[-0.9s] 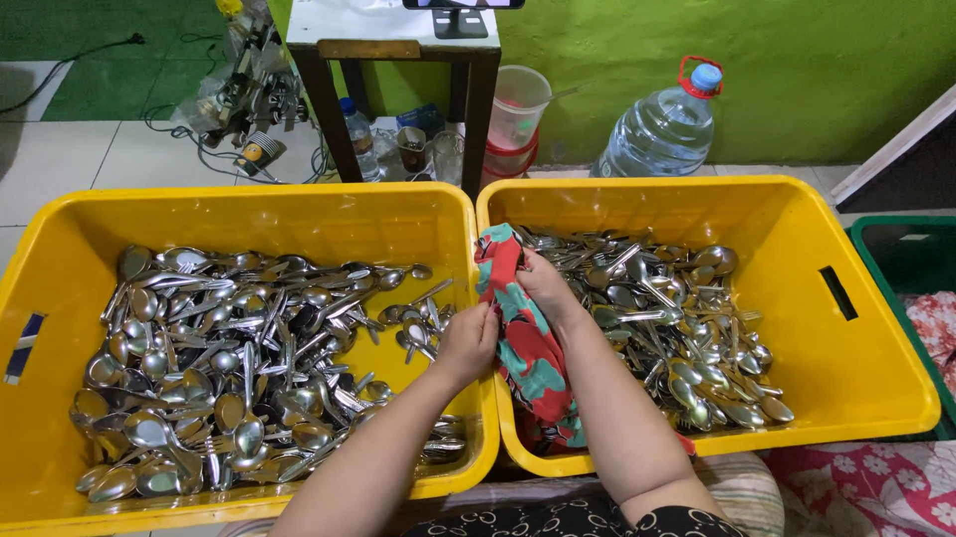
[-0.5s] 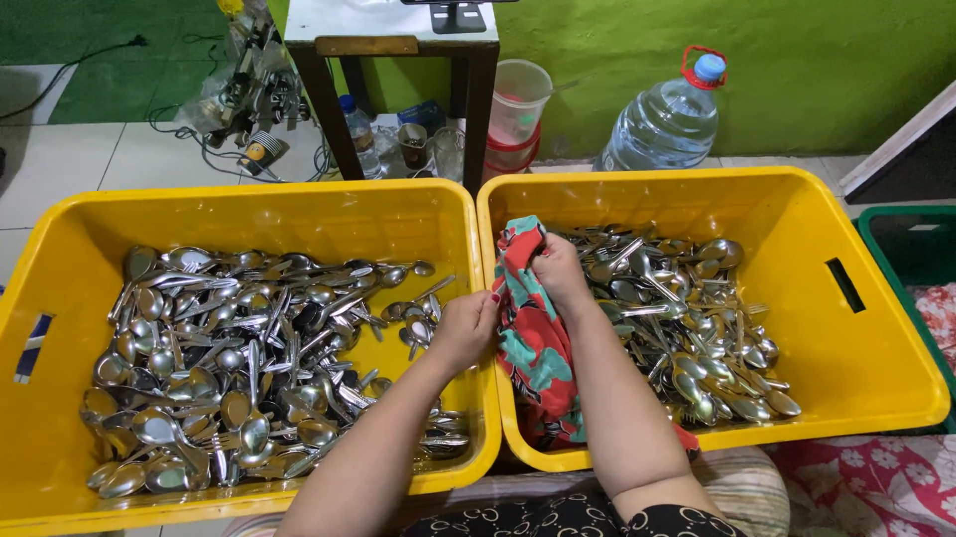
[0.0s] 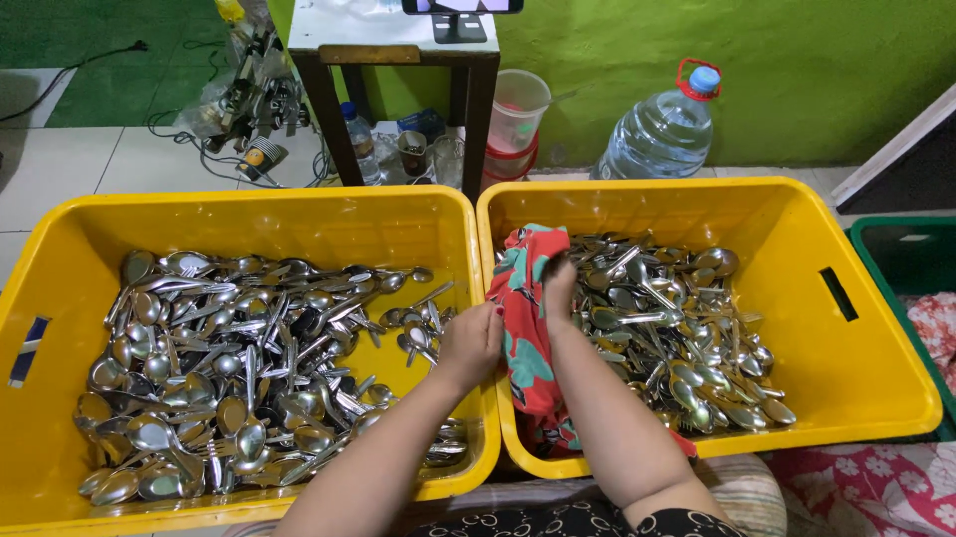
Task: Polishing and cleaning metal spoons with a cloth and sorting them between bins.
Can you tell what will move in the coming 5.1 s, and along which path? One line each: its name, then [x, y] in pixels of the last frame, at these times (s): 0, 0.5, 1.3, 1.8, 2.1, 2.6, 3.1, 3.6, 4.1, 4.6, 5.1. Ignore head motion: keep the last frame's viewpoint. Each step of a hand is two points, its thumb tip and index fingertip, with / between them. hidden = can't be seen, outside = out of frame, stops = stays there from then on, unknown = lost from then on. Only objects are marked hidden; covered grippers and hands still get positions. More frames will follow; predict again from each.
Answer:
red and teal patterned cloth: [529, 331] [515, 330] [530, 329] [519, 336] [535, 321] [534, 323] [542, 314] [529, 351] [532, 329] [524, 348] [526, 337]
small metal spoon: hidden hidden hidden hidden hidden hidden hidden [473, 289] [441, 244] [466, 273] [492, 302]
left hand: [502, 310]/[494, 330] [482, 301]/[482, 327] [496, 308]/[491, 332] [483, 307]/[482, 330] [544, 351]/[492, 270] [519, 322]/[513, 284] [535, 338]/[513, 273] [468, 282]/[476, 286] [409, 264]/[402, 257] [473, 296]/[470, 290] [490, 300]/[493, 312]
right hand: [545, 260]/[540, 255] [503, 277]/[501, 253] [536, 256]/[529, 252] [498, 291]/[484, 272] [527, 270]/[512, 248] [528, 248]/[506, 245] [585, 233]/[527, 221] [487, 321]/[479, 309] [519, 233]/[497, 235] [486, 289]/[485, 275] [521, 262]/[514, 251]

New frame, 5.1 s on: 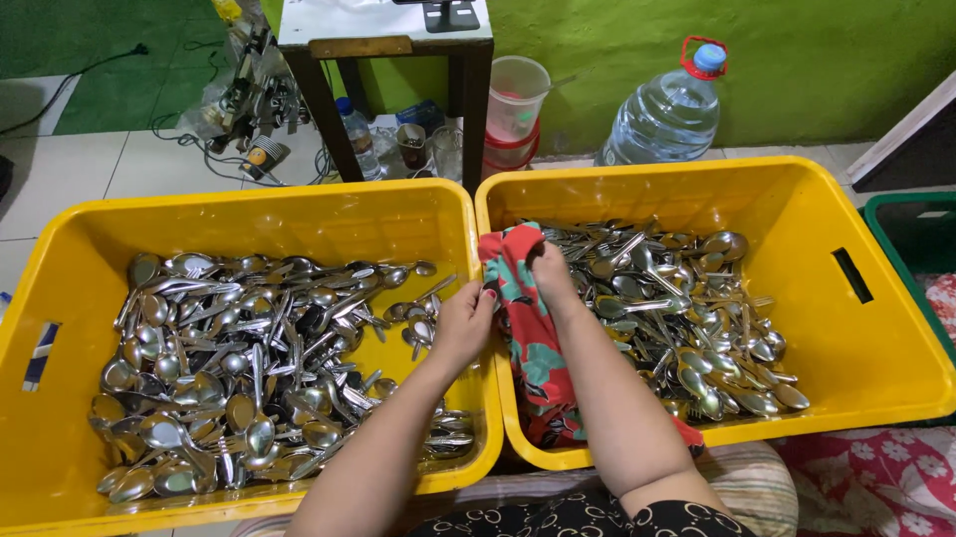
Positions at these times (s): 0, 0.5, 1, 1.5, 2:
red and teal patterned cloth: [529, 331] [532, 330] [523, 340] [549, 323] [531, 335]
small metal spoon: [491, 297] [492, 301] [501, 304] [512, 306] [490, 303]
left hand: [489, 295]/[493, 306] [483, 301]/[490, 314] [476, 296]/[495, 295] [505, 308]/[508, 323] [487, 300]/[493, 319]
right hand: [521, 255]/[513, 244] [525, 256]/[526, 234] [500, 287]/[482, 262] [569, 244]/[559, 228] [523, 264]/[516, 247]

